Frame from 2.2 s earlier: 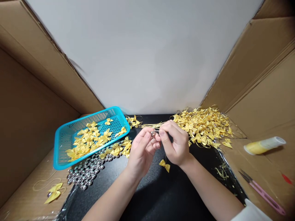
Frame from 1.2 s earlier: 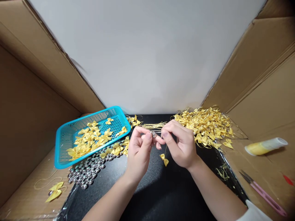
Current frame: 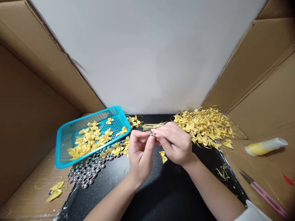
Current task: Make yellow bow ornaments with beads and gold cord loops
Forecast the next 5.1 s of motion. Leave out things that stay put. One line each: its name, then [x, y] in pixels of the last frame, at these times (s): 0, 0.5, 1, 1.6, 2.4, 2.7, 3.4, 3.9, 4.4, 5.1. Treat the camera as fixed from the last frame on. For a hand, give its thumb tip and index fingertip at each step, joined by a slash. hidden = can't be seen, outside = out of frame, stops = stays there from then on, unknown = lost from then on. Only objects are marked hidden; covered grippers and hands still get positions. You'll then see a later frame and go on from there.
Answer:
left hand: [153, 137]/[150, 138] [154, 138]/[151, 139] [154, 134]/[150, 134] [157, 136]/[152, 136] [156, 138]/[153, 137] [156, 138]/[153, 137] [155, 137]/[150, 137] [156, 137]/[152, 136] [156, 137]/[152, 136] [153, 133]/[152, 130]
right hand: [158, 136]/[152, 135] [159, 135]/[154, 139] [164, 131]/[159, 135] [162, 133]/[157, 137] [163, 132]/[157, 135] [162, 136]/[155, 135] [160, 138]/[155, 134] [159, 139]/[154, 133] [164, 134]/[157, 134] [166, 123]/[160, 131]

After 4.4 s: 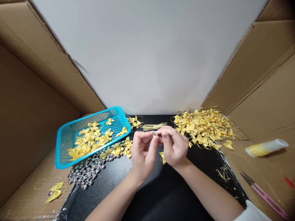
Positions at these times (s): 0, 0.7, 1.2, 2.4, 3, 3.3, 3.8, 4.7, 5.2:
left hand: [157, 138]/[153, 137] [153, 134]/[152, 131] [155, 135]/[155, 132] [156, 132]/[155, 131] [158, 134]/[158, 131] [158, 134]/[157, 131] [159, 135]/[159, 132] [153, 129]/[159, 131] [156, 132]/[161, 131]
right hand: [164, 134]/[157, 135] [166, 124]/[160, 132] [165, 124]/[162, 132] [164, 123]/[163, 129] [166, 121]/[165, 126] [167, 120]/[165, 127] [165, 121]/[165, 129] [177, 117]/[173, 124] [178, 117]/[176, 124]

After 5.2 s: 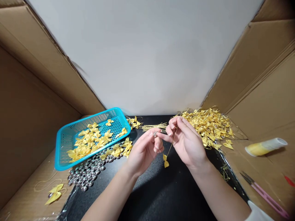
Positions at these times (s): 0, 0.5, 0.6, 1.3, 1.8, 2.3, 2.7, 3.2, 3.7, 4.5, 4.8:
yellow ribbon bow with gold cord: [165, 161] [169, 153] [168, 153] [168, 153] [168, 161] [167, 154] [166, 158] [167, 156] [169, 157] [168, 152] [162, 164]
left hand: [155, 132]/[161, 132] [155, 132]/[162, 132] [155, 132]/[162, 131] [159, 136]/[166, 135] [157, 135]/[164, 135] [158, 136]/[163, 139] [158, 136]/[163, 140] [156, 136]/[164, 137] [154, 134]/[156, 127] [151, 132]/[155, 126] [153, 135]/[151, 130]
right hand: [177, 117]/[175, 124] [176, 120]/[171, 127] [175, 120]/[171, 127] [173, 120]/[169, 129] [176, 119]/[172, 128] [170, 121]/[168, 130] [170, 122]/[167, 131] [173, 120]/[171, 129] [179, 116]/[175, 124] [161, 130]/[154, 130] [158, 134]/[150, 129]

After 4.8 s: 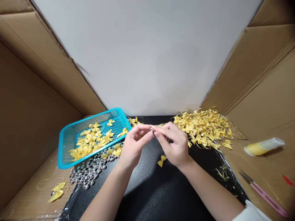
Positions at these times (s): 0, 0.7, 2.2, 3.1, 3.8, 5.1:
yellow ribbon bow with gold cord: [162, 161] [164, 163] [167, 162] [176, 161] [174, 165] [170, 158]
left hand: [153, 134]/[151, 129] [149, 129]/[150, 129] [154, 152]/[157, 145] [172, 163]/[174, 161] [170, 167]/[172, 169] [166, 162]/[167, 163]
right hand: [158, 133]/[150, 128] [150, 134]/[147, 127] [176, 134]/[173, 131] [178, 122]/[175, 126] [204, 102]/[203, 108] [206, 103]/[206, 109]

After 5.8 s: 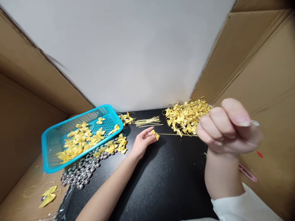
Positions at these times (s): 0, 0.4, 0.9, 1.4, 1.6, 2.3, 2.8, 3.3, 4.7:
yellow ribbon bow with gold cord: [156, 134] [158, 140] [164, 147] [153, 135] [142, 129] [122, 123] [121, 125] [147, 137] [148, 125]
left hand: [156, 136]/[154, 128] [160, 140]/[160, 139] [162, 147]/[164, 145] [151, 136]/[150, 132] [141, 127]/[138, 126] [123, 121]/[117, 122] [122, 122]/[117, 122] [150, 138]/[147, 134] [148, 129]/[145, 127]
right hand: [245, 118]/[240, 132] [220, 103]/[217, 113] [200, 93]/[199, 98] [119, 168]/[119, 174] [113, 197]/[116, 196] [121, 172]/[125, 173] [168, 114]/[169, 117] [203, 99]/[201, 104] [155, 132]/[163, 140]

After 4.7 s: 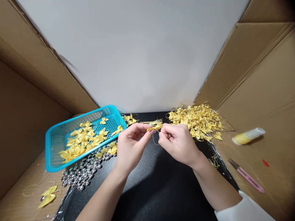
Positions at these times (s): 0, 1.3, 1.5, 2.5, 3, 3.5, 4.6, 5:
yellow ribbon bow with gold cord: [156, 128] [152, 125] [151, 125] [155, 126] [158, 132] [154, 126] [162, 133] [165, 137]
left hand: [156, 131]/[152, 130] [149, 132]/[149, 132] [147, 134]/[149, 133] [153, 132]/[152, 131] [154, 133]/[156, 134] [153, 130]/[154, 133] [157, 134]/[159, 134] [158, 137]/[160, 139]
right hand: [162, 135]/[171, 143] [156, 132]/[160, 144] [156, 130]/[157, 142] [155, 132]/[156, 136] [158, 127]/[157, 130] [154, 122]/[154, 124] [179, 106]/[179, 109] [210, 98]/[207, 101]

